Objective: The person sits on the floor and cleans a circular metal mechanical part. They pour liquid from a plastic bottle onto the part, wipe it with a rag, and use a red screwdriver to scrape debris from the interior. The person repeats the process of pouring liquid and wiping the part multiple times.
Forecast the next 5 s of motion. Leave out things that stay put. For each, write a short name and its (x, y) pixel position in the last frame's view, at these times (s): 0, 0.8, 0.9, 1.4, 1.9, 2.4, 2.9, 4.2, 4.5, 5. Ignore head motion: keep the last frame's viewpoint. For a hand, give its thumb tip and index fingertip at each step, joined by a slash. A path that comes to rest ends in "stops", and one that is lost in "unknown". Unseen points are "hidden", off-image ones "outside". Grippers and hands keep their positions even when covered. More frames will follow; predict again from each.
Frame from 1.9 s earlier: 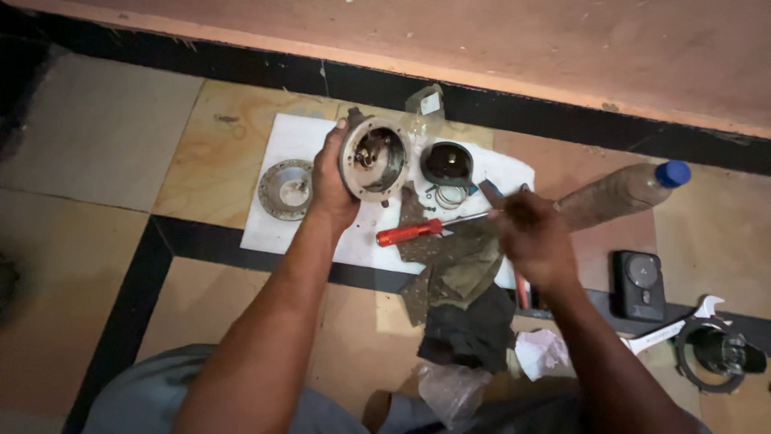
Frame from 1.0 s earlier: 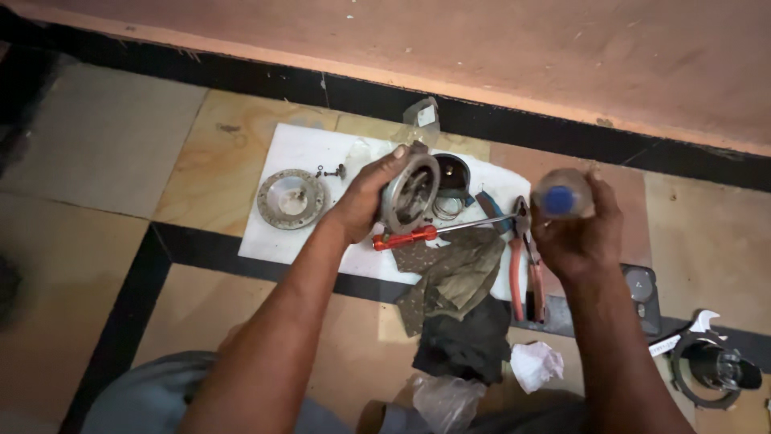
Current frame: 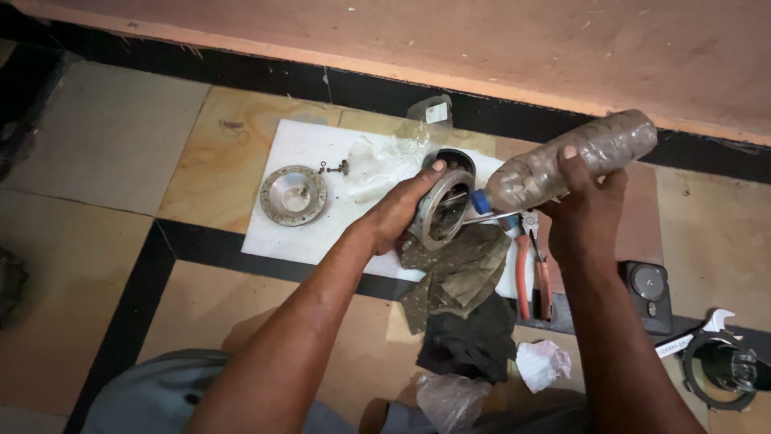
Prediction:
circular metal housing: (443, 209) (444, 214) (445, 213) (453, 210) (435, 194) (431, 197) (433, 199) (432, 198) (428, 196) (426, 194)
plastic bottle with blue cap: (566, 162) (578, 160) (575, 160) (551, 172) (626, 192) (629, 180) stops
left hand: (438, 162)/(466, 186) (435, 166)/(466, 191) (436, 166)/(467, 193) (438, 161)/(472, 188) (411, 168)/(452, 148) (408, 176)/(445, 152) (417, 161)/(440, 155) (412, 160)/(438, 165) (409, 159)/(438, 166) (405, 156)/(437, 156)
right hand: (567, 154)/(589, 144) (580, 150)/(599, 144) (577, 151)/(598, 147) (586, 147)/(561, 151) (639, 188)/(585, 196) (507, 239)/(504, 216) (410, 290)/(415, 220) (408, 293)/(412, 221) (450, 271)/(434, 207) (436, 293)/(430, 219)

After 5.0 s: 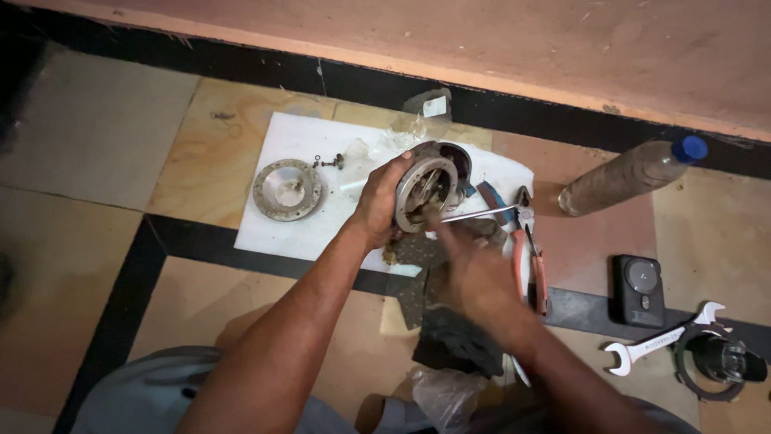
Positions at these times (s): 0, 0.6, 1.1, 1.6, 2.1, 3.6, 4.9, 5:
circular metal housing: (425, 190) (424, 186) (426, 183) (426, 186) (425, 188) (434, 187) (433, 176) (430, 173)
olive-green rag: (426, 289) (426, 289) (426, 289) (426, 289) (426, 289) (433, 243) (421, 254) (412, 254)
left hand: (405, 152)/(437, 152) (401, 156)/(432, 156) (398, 148)/(430, 144) (397, 145)/(429, 142) (405, 143)/(432, 143) (416, 149)/(443, 150) (409, 145)/(429, 137) (402, 145)/(425, 138)
right hand: (435, 289)/(429, 215) (430, 272)/(419, 207) (445, 250)/(436, 193) (439, 254)/(431, 193) (423, 279)/(416, 203) (431, 251)/(421, 208) (440, 242)/(430, 205) (424, 242)/(413, 210)

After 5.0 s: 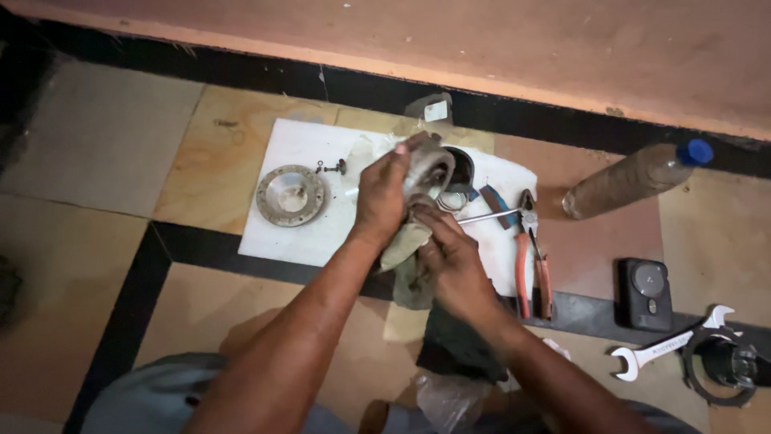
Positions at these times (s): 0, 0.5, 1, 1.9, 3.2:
olive-green rag: (410, 257) (405, 264) (402, 269) (452, 225) (433, 253)
right hand: (423, 244)/(411, 212) (424, 243)/(412, 215) (426, 237)/(410, 212) (477, 224)/(452, 193) (469, 226)/(439, 201)

